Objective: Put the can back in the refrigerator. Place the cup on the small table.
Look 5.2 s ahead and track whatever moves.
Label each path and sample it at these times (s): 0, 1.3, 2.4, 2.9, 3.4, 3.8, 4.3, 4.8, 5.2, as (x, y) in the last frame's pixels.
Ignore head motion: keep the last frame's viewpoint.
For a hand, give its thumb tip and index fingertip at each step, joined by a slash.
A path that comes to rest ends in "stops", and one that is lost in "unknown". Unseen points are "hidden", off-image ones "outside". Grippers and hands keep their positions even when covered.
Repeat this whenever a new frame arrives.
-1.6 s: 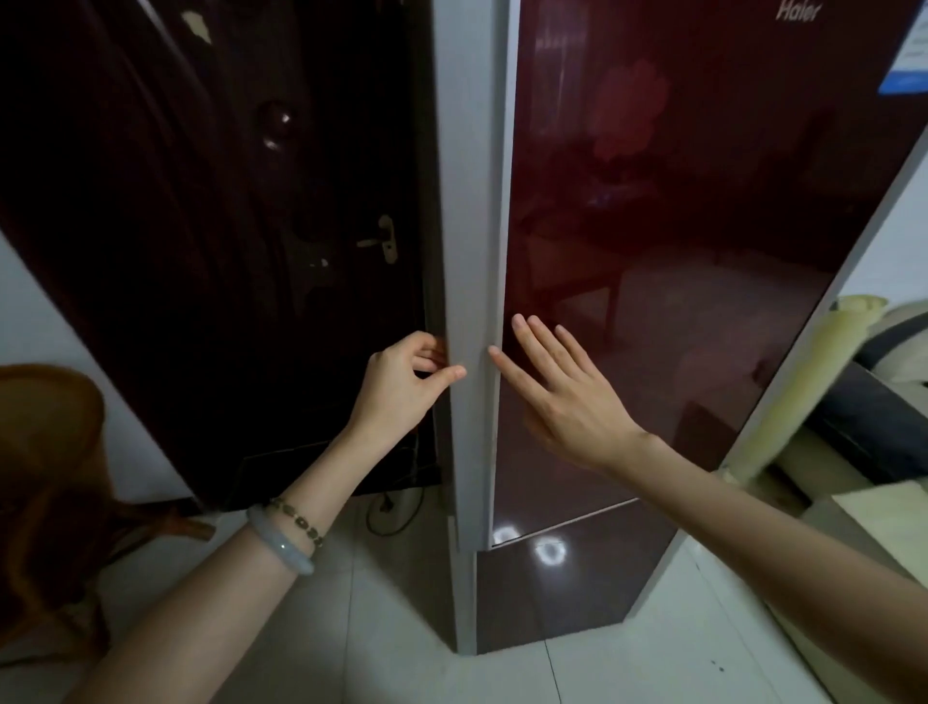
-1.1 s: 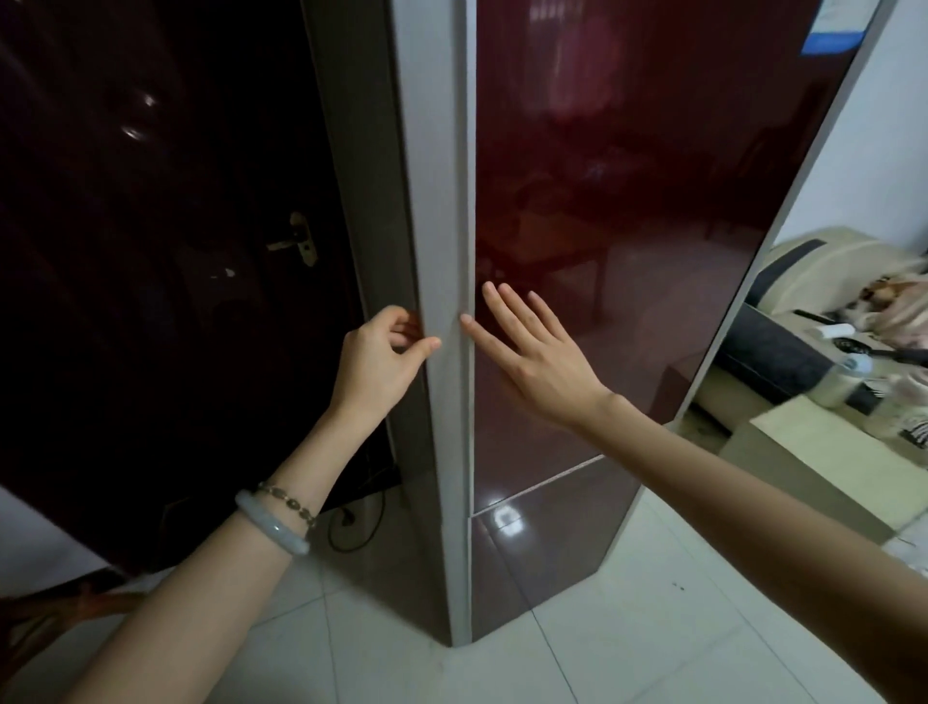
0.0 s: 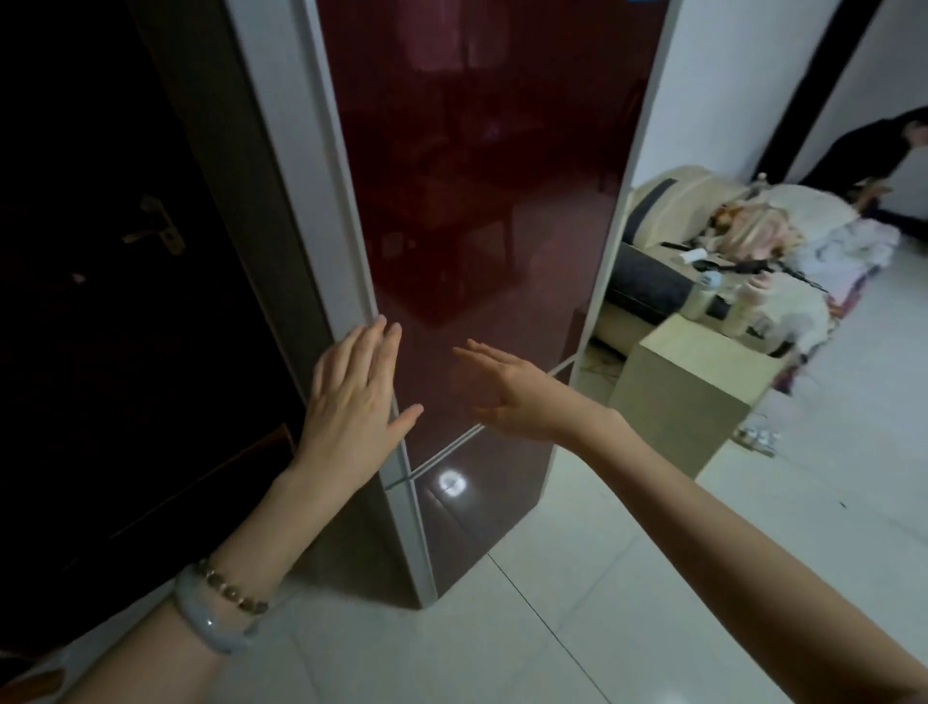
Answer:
left hand: (416, 411)/(388, 329) outside unknown
right hand: (462, 406)/(451, 337) outside unknown

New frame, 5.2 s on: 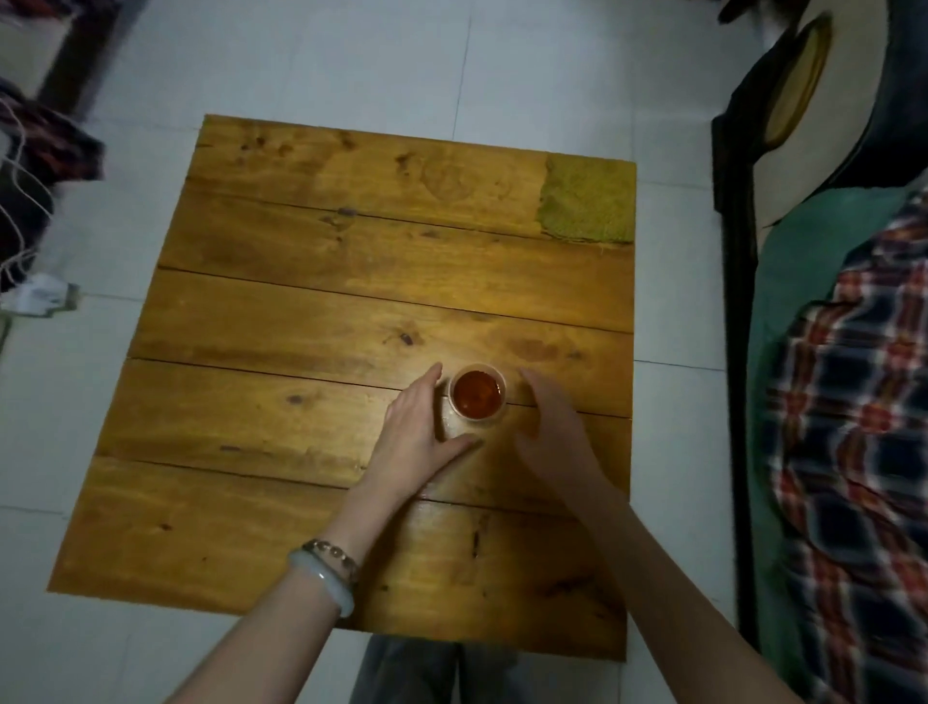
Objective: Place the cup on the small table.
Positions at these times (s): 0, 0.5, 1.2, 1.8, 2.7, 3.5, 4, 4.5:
small clear cup of tea: (476, 395) (474, 393) (93, 468) hidden hidden hidden hidden hidden
left hand: (484, 439)/(440, 361) (496, 414)/(459, 365) (162, 528)/outside unknown
right hand: (514, 428)/(519, 366) (499, 417)/(490, 376) (156, 558)/(42, 430) unknown

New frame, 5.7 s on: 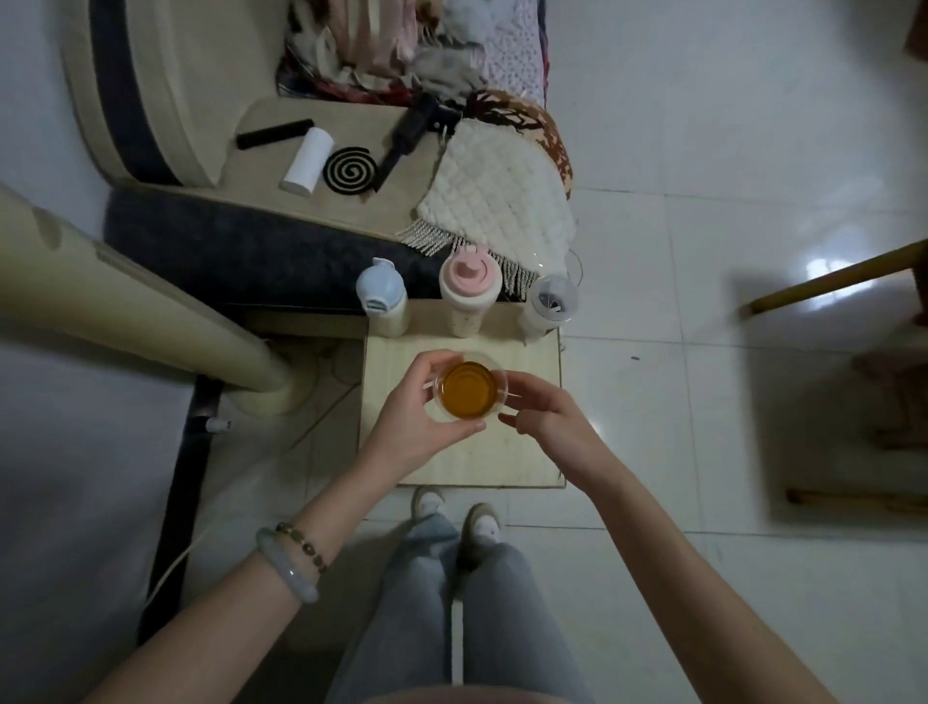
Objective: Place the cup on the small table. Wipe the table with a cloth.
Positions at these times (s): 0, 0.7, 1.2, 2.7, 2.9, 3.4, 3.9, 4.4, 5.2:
left hand: (484, 422)/(461, 356) (485, 409)/(466, 370) (482, 405)/(463, 371) (455, 419)/(434, 361) (460, 424)/(440, 355) (518, 432)/(526, 336) (605, 459)/(662, 348) (806, 590)/outside outside
right hand: (518, 427)/(485, 378) (490, 409)/(474, 381) (483, 405)/(470, 383) (520, 406)/(511, 367) (534, 410)/(521, 362) (620, 438)/(613, 354) (744, 495)/(791, 391) outside outside

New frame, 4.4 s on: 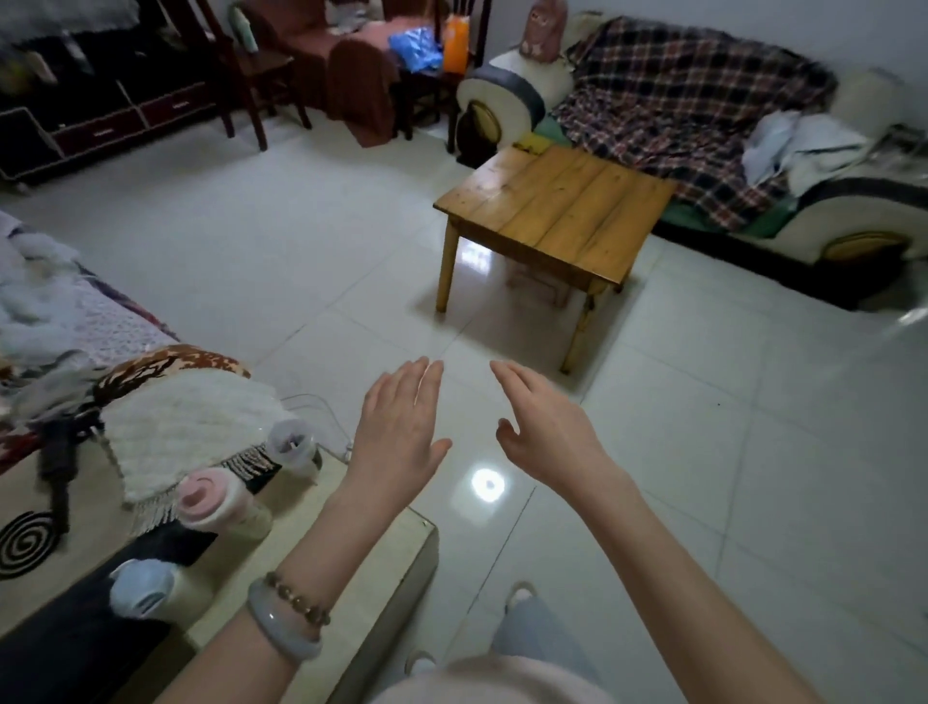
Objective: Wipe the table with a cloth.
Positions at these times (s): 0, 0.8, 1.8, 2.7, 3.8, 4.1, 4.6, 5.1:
left hand: (447, 441)/(431, 362) (757, 373)/(757, 303) (824, 188)/(829, 134) (776, 124)/(765, 88) (642, 99)/(620, 73) (608, 103)/(586, 83) (562, 137)/(541, 123) (545, 154)/(526, 143)
right hand: (500, 413)/(491, 348) (830, 340)/(847, 286) (846, 181)/(858, 147) (796, 111)/(790, 87) (647, 76)/(635, 58) (610, 78)/(597, 63) (555, 129)/(543, 121) (528, 148)/(517, 141)

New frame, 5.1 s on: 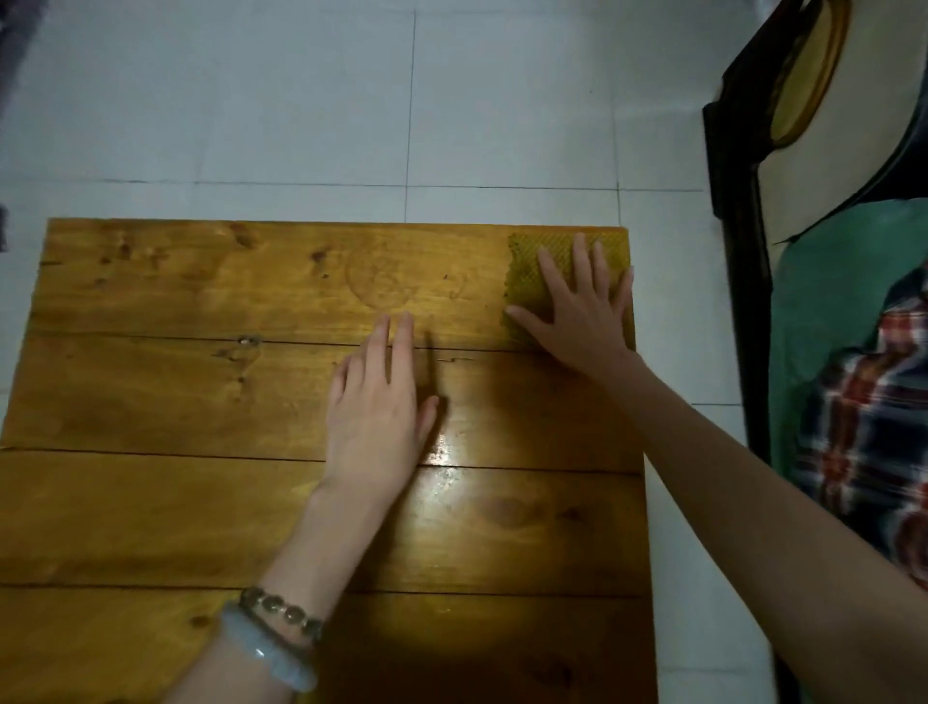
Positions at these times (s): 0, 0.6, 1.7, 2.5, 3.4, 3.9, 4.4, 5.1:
yellow-green cloth: (568, 286) (571, 285) (472, 583) (381, 482) (420, 504) (450, 660) (382, 566) (428, 497)
left hand: (430, 406)/(396, 322) (397, 422)/(362, 340) outside/(299, 590) outside/(233, 597) outside/(240, 604) outside/(250, 608) outside/(243, 608) outside/(241, 608)
right hand: (508, 310)/(543, 250) (525, 285)/(535, 248) (407, 607)/(422, 545) (324, 511)/(342, 454) (362, 529)/(376, 471) outside/(391, 663) (325, 604)/(333, 536) (365, 518)/(382, 454)

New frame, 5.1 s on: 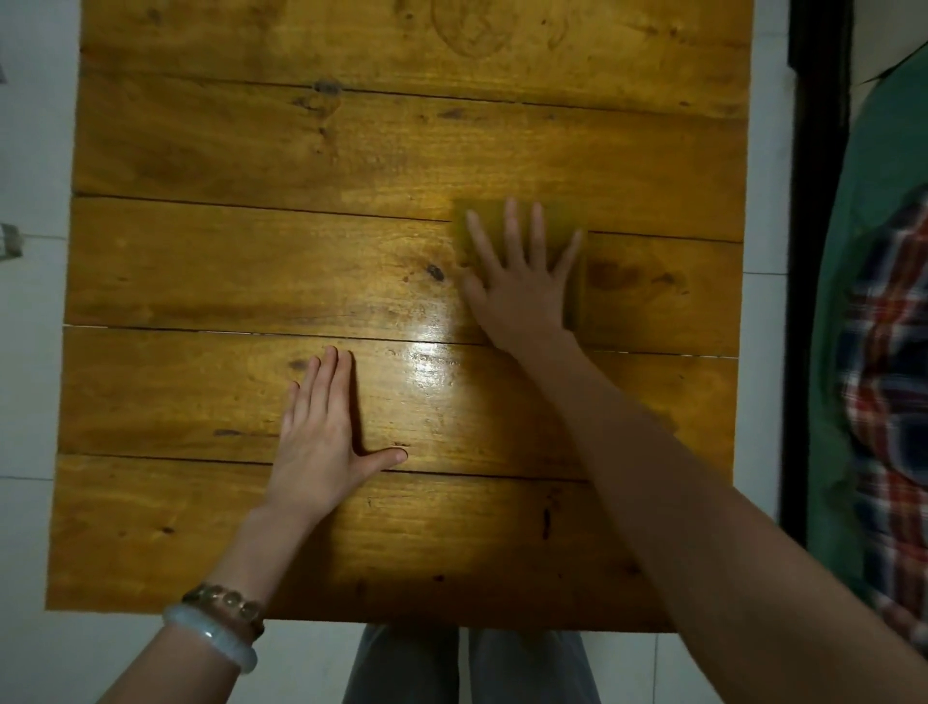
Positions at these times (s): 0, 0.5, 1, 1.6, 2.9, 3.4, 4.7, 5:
yellow-green cloth: (519, 264) (555, 405) (399, 372) (459, 295) (569, 423) (424, 328) (576, 390) (463, 281)
left hand: (410, 458)/(343, 349) (407, 474)/(337, 362) (370, 501)/(293, 392) (385, 512)/(316, 401) (374, 509)/(315, 394) (376, 506)/(316, 393) (376, 513)/(321, 405) (374, 512)/(320, 403)
right hand: (463, 270)/(474, 216) (517, 451)/(490, 395) (360, 415)/(341, 362) (401, 308)/(410, 253) (528, 456)/(510, 398) (375, 362)/(370, 309) (536, 405)/(526, 351) (406, 296)/(416, 244)

